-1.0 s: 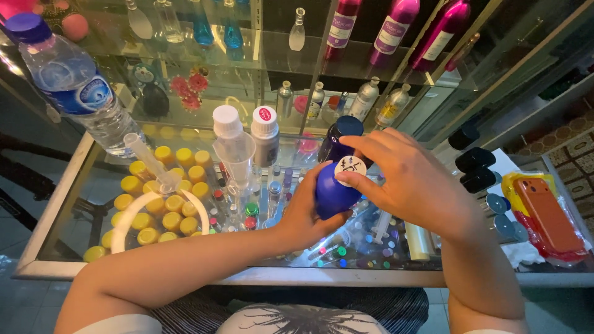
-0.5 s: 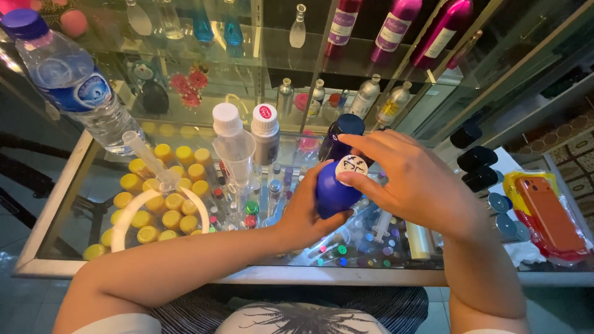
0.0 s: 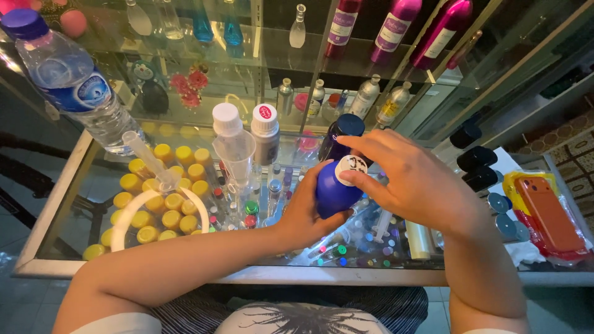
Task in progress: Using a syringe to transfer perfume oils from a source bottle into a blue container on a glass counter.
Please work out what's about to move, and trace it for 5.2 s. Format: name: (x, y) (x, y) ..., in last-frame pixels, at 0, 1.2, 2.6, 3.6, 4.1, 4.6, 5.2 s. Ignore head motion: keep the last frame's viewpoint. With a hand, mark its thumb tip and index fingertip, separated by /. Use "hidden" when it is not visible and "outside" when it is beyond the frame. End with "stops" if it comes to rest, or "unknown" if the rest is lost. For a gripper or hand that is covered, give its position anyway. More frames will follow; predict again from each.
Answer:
blue bottle: (335, 193) (335, 192) (335, 192) (335, 193) (334, 193) (316, 176) (306, 154)
white cap with handwriting: (352, 170) (351, 171) (352, 170) (351, 173) (350, 171) (325, 155) (315, 126)
left hand: (350, 213)/(332, 162) (350, 214)/(333, 162) (350, 214)/(332, 162) (351, 214)/(333, 162) (348, 214)/(329, 162) (333, 190)/(304, 151) (366, 286)/(377, 294)
right hand: (345, 179)/(337, 138) (352, 187)/(336, 146) (353, 190)/(335, 146) (354, 188)/(336, 157) (332, 179)/(367, 175) (326, 196)/(317, 144) (309, 165)/(309, 118)

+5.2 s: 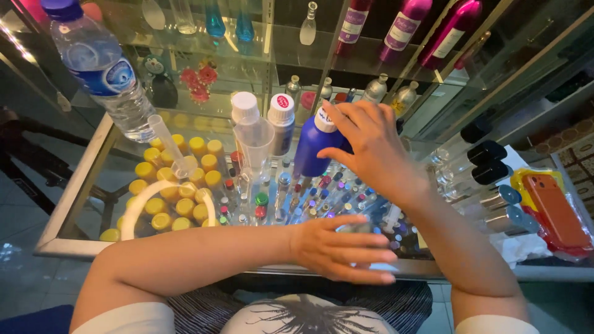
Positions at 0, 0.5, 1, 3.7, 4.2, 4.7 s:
blue bottle: (316, 147) (315, 134) stops
white cap with handwriting: (327, 119) (326, 102) stops
left hand: (377, 271)/(390, 276) (373, 285)/(391, 282) (368, 278)/(386, 270) (380, 246)/(385, 238) (374, 248)/(376, 246) (372, 247)/(374, 247)
right hand: (322, 154)/(325, 107) (314, 142)/(326, 97) (321, 142)/(331, 96) unknown

